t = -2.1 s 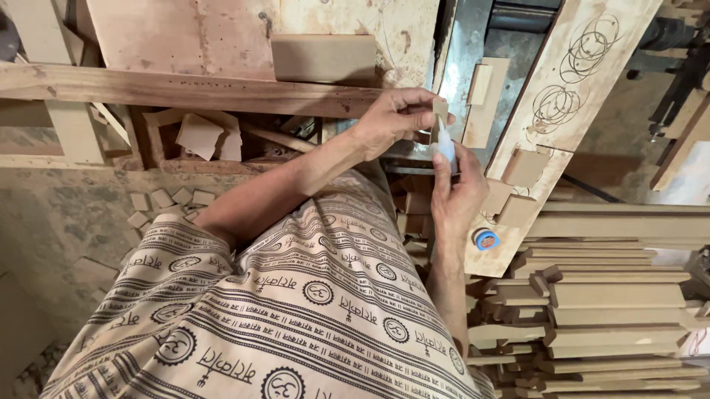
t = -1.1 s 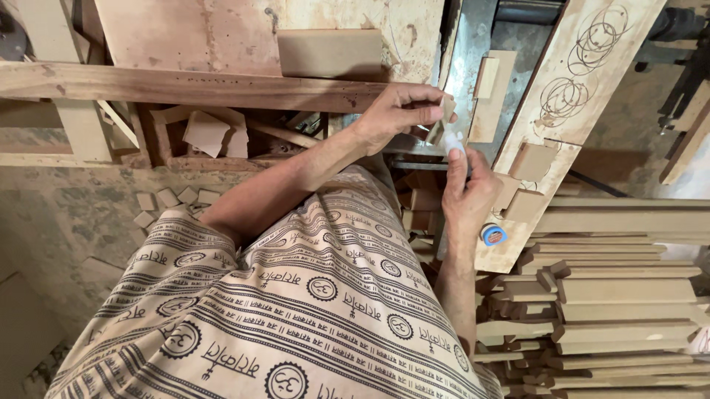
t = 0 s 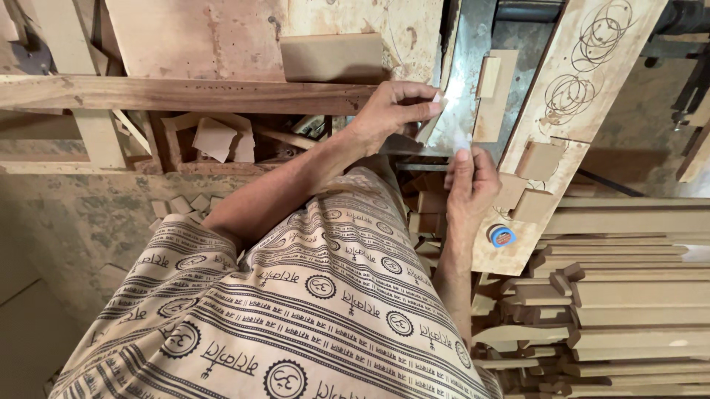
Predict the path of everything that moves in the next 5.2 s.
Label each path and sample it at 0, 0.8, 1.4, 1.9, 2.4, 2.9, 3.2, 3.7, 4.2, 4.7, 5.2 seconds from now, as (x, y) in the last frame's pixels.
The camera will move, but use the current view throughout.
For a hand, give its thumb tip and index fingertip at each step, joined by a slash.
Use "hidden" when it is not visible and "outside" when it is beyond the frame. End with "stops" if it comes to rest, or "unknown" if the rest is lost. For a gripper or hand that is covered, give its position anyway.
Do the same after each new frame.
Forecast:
small white glue bottle: (461, 144) (448, 128) (455, 137) stops
thin white laminate strip: (432, 117) (401, 113) (408, 122) (401, 131) (402, 131) (384, 160) (383, 179) (412, 146) stops
square MDF block: (510, 192) (510, 192) (510, 192) (510, 192) (510, 192) (510, 192) (510, 192) (519, 191) (439, 167) (436, 155) (473, 161)
left hand: (435, 108)/(441, 103) (412, 105)/(410, 103) (421, 117)/(419, 111) (409, 123)/(404, 124) (405, 119)/(397, 127) (378, 146)/(375, 146) (372, 166)/(378, 162) (401, 149)/(400, 146) (404, 147)/(397, 142) (401, 143)/(400, 142) (407, 143)/(402, 135)
right hand: (463, 149)/(455, 158) (436, 130)/(457, 127) (406, 136)/(403, 153) (399, 143)/(400, 156) (400, 138)/(401, 152) (391, 172)/(394, 176) (418, 197)/(414, 194) (496, 191)/(549, 182) (436, 174)/(460, 153) (444, 162)/(454, 147) (474, 174)/(498, 162)

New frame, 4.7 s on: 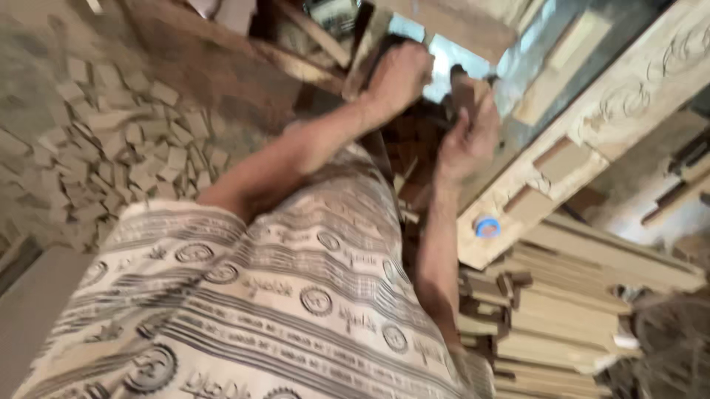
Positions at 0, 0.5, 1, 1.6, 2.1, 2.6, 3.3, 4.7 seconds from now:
small white glue bottle: (503, 84) (503, 84) (503, 84) (475, 104) (470, 101) (471, 102) (473, 99) (531, 166)
square MDF block: (468, 100) (500, 123) (515, 122) (530, 141) stops
left hand: (423, 76)/(422, 75) (431, 78)/(430, 66) (430, 85)/(429, 78) (429, 83)/(430, 76) (429, 85)/(431, 74) (430, 83)/(433, 74) (431, 82)/(436, 73) (425, 99)/(443, 82)
right hand: (470, 113)/(493, 97) (495, 140)/(526, 134) (501, 109)/(536, 100) (473, 116)/(488, 96) (473, 110)/(480, 92) (473, 112)/(479, 93) (476, 108)/(482, 90) (525, 161)/(537, 165)

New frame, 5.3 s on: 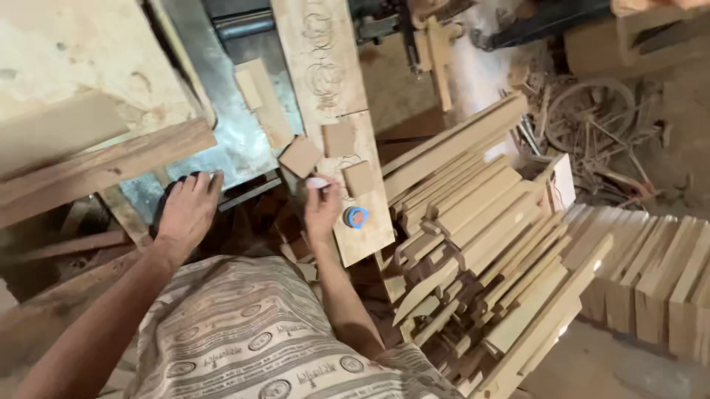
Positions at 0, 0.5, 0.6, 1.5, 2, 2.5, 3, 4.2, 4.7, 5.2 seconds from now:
small white glue bottle: (318, 183) (312, 185) (312, 185) (283, 189) (283, 189) (283, 189) (283, 189) hidden hidden hidden
thin white laminate strip: hidden hidden hidden (210, 165) (204, 164) (199, 163) (193, 166) hidden hidden hidden
square MDF block: (301, 156) (301, 156) (301, 156) (279, 141) (200, 172) (325, 133) (306, 150) stops
square MDF block: (338, 139) (338, 139) (338, 139) (338, 139) (338, 139) (341, 130) (343, 122) (189, 153) (218, 145) hidden
left hand: (209, 197)/(219, 171) (212, 193)/(223, 167) (216, 193)/(223, 170) (205, 173)/(197, 160) (197, 178)/(178, 161) (184, 176)/(174, 163) (181, 181)/(168, 169) (175, 165)/(160, 160) (196, 162)/(185, 150) unknown
right hand: (312, 184)/(320, 176) (296, 188)/(324, 173) (296, 190)/(328, 172) (284, 144)/(291, 124) (225, 168)/(213, 153) (339, 130)/(345, 110) (332, 134)/(349, 119) (214, 155)/(211, 139) (231, 137)/(239, 116) (318, 183)/(326, 178)

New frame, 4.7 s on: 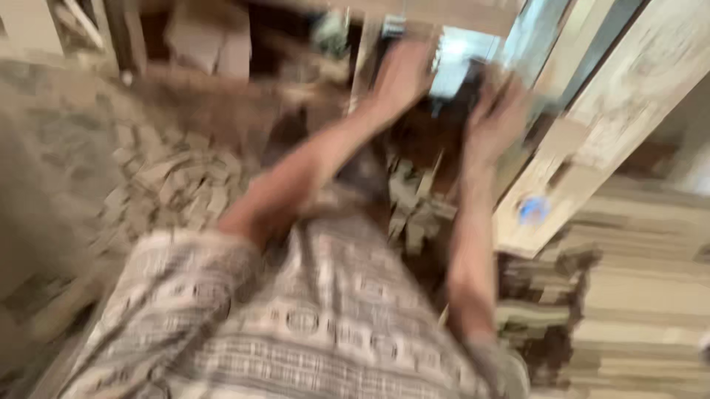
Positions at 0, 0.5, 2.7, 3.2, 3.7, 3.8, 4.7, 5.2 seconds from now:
small white glue bottle: hidden hidden hidden (373, 159) (486, 260) (518, 258) (536, 241) (544, 245)
thin white laminate strip: hidden hidden hidden hidden (416, 167) (423, 167) (586, 180) (626, 205)
square MDF block: (496, 86) hidden hidden hidden (561, 65) stops
right hand: (498, 77)/(528, 62) (510, 166)/(520, 166) (409, 85)/(406, 83) (382, 164)/(382, 152) (484, 263)/(497, 252) (512, 262)/(528, 255) (530, 228)/(543, 240) (530, 239)/(529, 224)

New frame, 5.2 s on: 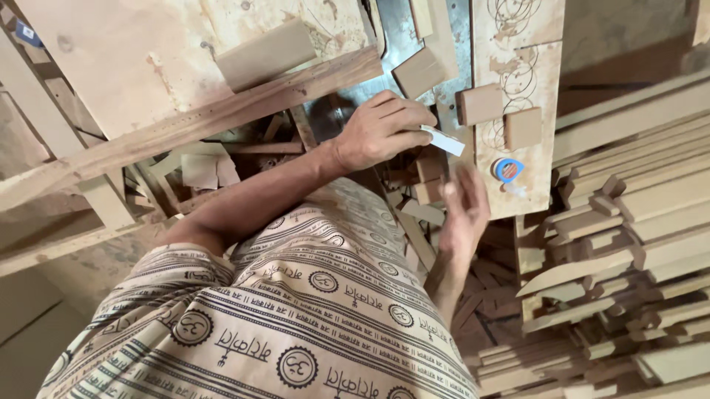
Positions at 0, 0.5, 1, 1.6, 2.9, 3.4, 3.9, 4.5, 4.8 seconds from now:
thin white laminate strip: (444, 141) (412, 139) (410, 150) (396, 159) (383, 151) (388, 115) (411, 38) (409, 25) (412, 28)
left hand: (416, 140)/(424, 135) (401, 144)/(412, 120) (402, 147)/(402, 144) (405, 166)/(404, 162) (380, 139)/(376, 145) (386, 104)/(385, 104) (407, 21)/(410, 19) (405, 31)/(401, 16) (408, 40)/(403, 17)
right hand: (464, 190)/(468, 180) (422, 146)/(426, 146) (425, 156)/(418, 153) (416, 164)/(416, 168) (392, 155)/(387, 157) (391, 118)/(394, 123) (417, 48)/(421, 39) stops

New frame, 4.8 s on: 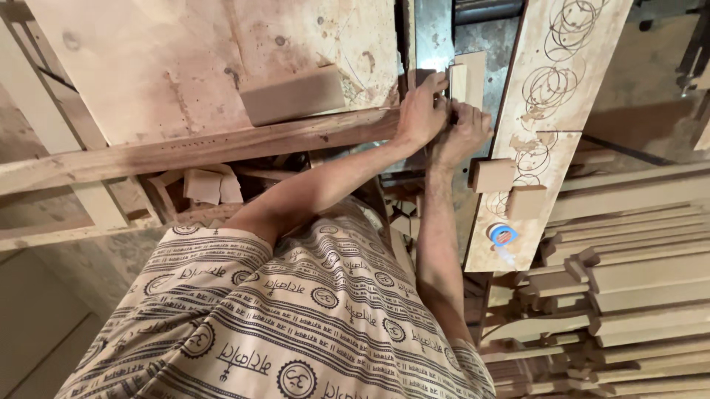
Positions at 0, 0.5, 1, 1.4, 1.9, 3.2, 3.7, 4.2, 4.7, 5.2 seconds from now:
thin white laminate strip: (447, 89) (450, 88) (416, 104) (432, 101) (446, 89) (429, 132) (429, 159) (437, 183) (395, 168) hidden
left hand: (440, 99)/(440, 74) (448, 101)/(444, 66) (421, 112)/(422, 111) (436, 105)/(440, 105) (448, 97)/(445, 86) (425, 135)/(424, 114) (424, 157)/(426, 152) (430, 183)/(432, 175) (401, 171)/(405, 165) (240, 40)/(243, 53)
right hand: (449, 106)/(454, 105) (450, 104)/(457, 103) (430, 150)/(441, 143) (449, 161)/(456, 157) (441, 120)/(455, 103) (430, 153)/(433, 147) (430, 170)/(434, 161) (436, 175)/(440, 165) (397, 180)/(400, 177) (418, 178)/(420, 182)

